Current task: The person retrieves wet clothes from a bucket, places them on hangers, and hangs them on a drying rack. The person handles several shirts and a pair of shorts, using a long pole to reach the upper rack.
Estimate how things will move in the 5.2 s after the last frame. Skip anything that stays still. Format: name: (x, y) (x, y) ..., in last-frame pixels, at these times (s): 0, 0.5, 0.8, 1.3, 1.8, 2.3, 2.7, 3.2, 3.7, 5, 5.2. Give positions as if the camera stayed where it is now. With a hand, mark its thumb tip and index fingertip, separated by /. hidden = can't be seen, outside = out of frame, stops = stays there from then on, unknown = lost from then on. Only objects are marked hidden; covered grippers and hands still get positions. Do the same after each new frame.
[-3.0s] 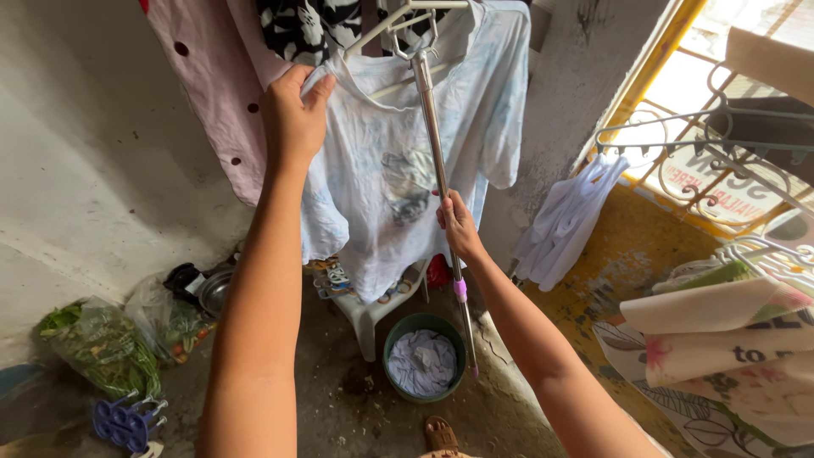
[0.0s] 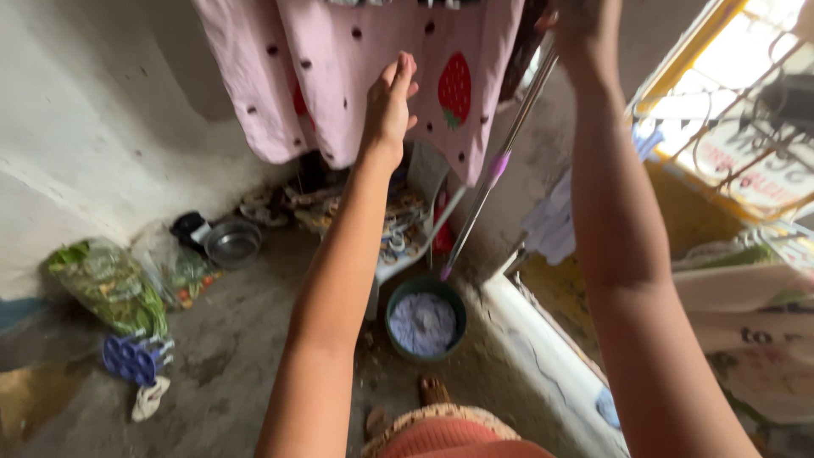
metal pole with purple fittings: (519, 125) (520, 145) (521, 155) (522, 168) (497, 180) (493, 199) stops
white T-shirt with yellow logo: (422, 322) (422, 322) (422, 322) (422, 322) (422, 322) (422, 322) (422, 322) (421, 333) (417, 335) (466, 307) (467, 247)
left hand: (403, 59)/(407, 59) (420, 114)/(423, 111) (429, 119)/(430, 117) (440, 157)/(443, 161) (416, 190)/(419, 195) (391, 245)/(393, 246) (388, 285)/(389, 288) (382, 301)/(384, 302) (376, 314)/(378, 314) (446, 258)/(459, 251) (457, 237)/(463, 220)

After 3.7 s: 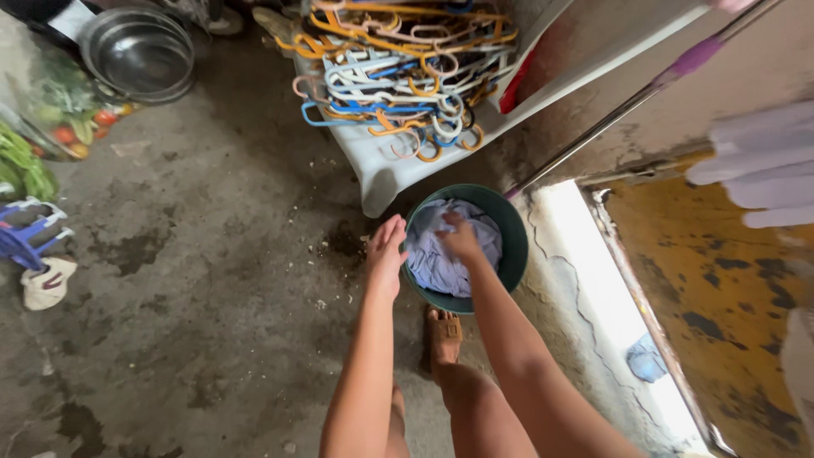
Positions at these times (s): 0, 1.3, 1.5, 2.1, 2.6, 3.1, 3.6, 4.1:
white T-shirt with yellow logo: (448, 247) (695, 365) outside hidden outside hidden hidden (694, 332)
left hand: (399, 224)/(399, 218) (683, 217)/(698, 190) outside unknown
right hand: (439, 236)/(443, 217) outside outside outside unknown

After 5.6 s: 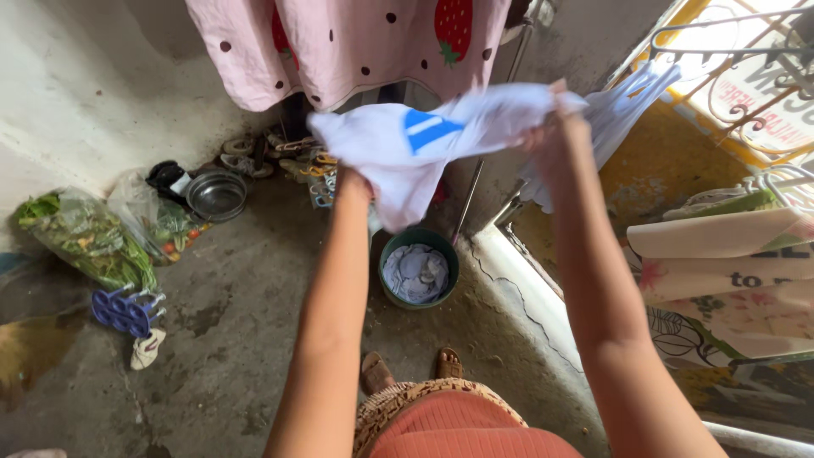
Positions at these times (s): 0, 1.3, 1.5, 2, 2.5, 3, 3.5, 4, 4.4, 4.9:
white T-shirt with yellow logo: (420, 142) (383, 187) (363, 212) (318, 211) (331, 161) (332, 162) (337, 167) (331, 166) (313, 168) (309, 169)
left hand: (392, 134)/(389, 125) (343, 162)/(334, 148) (326, 195)/(327, 189) (295, 203)/(292, 187) (328, 169)/(327, 150) (337, 177)/(333, 150) (330, 178)/(328, 153) (319, 170)/(319, 148) (297, 162)/(299, 145) (288, 169)/(293, 148)
right hand: (544, 94)/(530, 97) (362, 135)/(369, 131) (354, 174)/(358, 162) (347, 190)/(348, 190) (382, 130)/(382, 129) (387, 130)/(383, 129) (399, 163)/(395, 163) (380, 157)/(378, 157) (397, 159)/(395, 161) (376, 182)/(376, 182)

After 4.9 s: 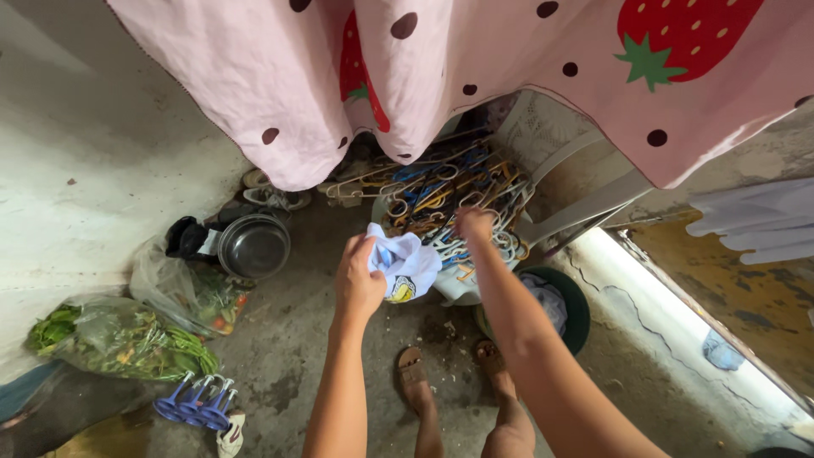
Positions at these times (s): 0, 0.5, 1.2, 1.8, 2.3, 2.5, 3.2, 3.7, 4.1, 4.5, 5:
white T-shirt with yellow logo: (404, 265) (404, 281) (385, 269) (424, 277) (443, 265) (441, 276) (477, 276) (487, 252) (508, 261) (541, 320) (553, 317)
black plastic hanger: hidden (456, 215) (647, 188) (545, 175) (573, 166) (579, 155) (567, 126) (532, 117) (542, 131) (541, 142) (582, 145)
left hand: (373, 268)/(375, 236) (371, 285)/(377, 247) (379, 231)/(387, 188) (465, 216)/(482, 167) (470, 187)/(456, 167) (453, 165)/(434, 148) (463, 161)/(454, 134) (539, 163)/(499, 146) (553, 212)/(512, 182) (515, 169)/(486, 140) (546, 187)/(512, 155)
right hand: (459, 210)/(456, 208) (463, 232)/(474, 224) (613, 228)/(605, 224) (505, 179)/(509, 178) (517, 168)/(506, 163) (567, 233)/(557, 215) (640, 199)/(599, 203) (616, 204)/(608, 199) (664, 197)/(671, 173) (764, 266)/outside (711, 250)/(754, 196)

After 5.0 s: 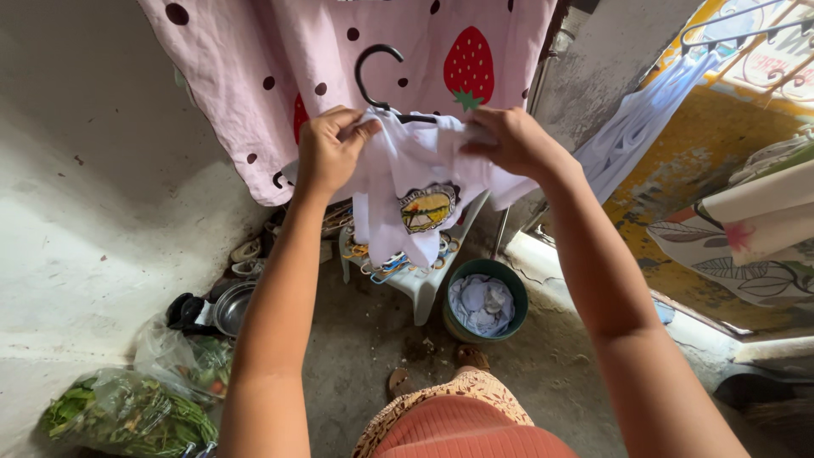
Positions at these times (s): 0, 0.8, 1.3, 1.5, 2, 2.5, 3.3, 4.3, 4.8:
metal pole with purple fittings: (504, 223) (504, 223) (504, 223) (504, 223) (504, 223) (504, 223) (588, 123) (655, 75) (675, 60)
white T-shirt with yellow logo: (420, 191) (433, 176) (427, 175) (427, 171) (464, 139) (483, 119) (485, 113) (559, 53) (578, 32)
black plastic hanger: (397, 117) (443, 98) (443, 78) (442, 67) (471, 41) (478, 41) (470, 27) outside outside
left hand: (384, 127)/(374, 125) (350, 148)/(335, 100) (381, 107)/(372, 104) (380, 95)/(371, 89) (424, 71)/(406, 72) (435, 84)/(419, 82) (437, 79)/(420, 82) outside outside
right hand: (464, 146)/(469, 123) (522, 119)/(525, 109) (539, 99)/(539, 73) (545, 106)/(549, 87) (565, 73)/(573, 54) (513, 135)/(524, 123) (525, 175)/(528, 168) (509, 130)/(533, 122) (512, 120)/(534, 109)

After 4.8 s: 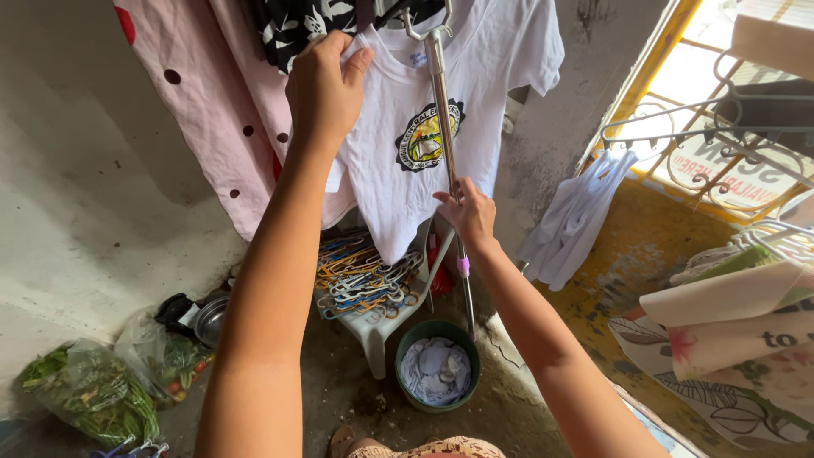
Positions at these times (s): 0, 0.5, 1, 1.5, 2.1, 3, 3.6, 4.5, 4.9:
metal pole with purple fittings: (449, 159) (446, 114) (429, 62) (431, 60) (452, 76) (517, 140) (524, 200) (515, 229) (499, 262)
white T-shirt with yellow logo: (426, 127) (404, 77) (370, 28) hidden hidden hidden hidden hidden hidden
left hand: (374, 44)/(338, 27) (453, 190)/(420, 146) (437, 82)/(435, 75) outside (305, 21)/(340, 25) (352, 107)/(371, 105) (407, 197)/(417, 195) (398, 247)/(407, 246) (396, 294)/(387, 289)
right hand: (436, 194)/(456, 188) (424, 134)/(451, 125) (431, 190)/(448, 167) (419, 49)/(420, 46) outside (539, 59)/(541, 58) (516, 194)/(518, 193) (507, 225)/(523, 228) (491, 278)/(495, 280)

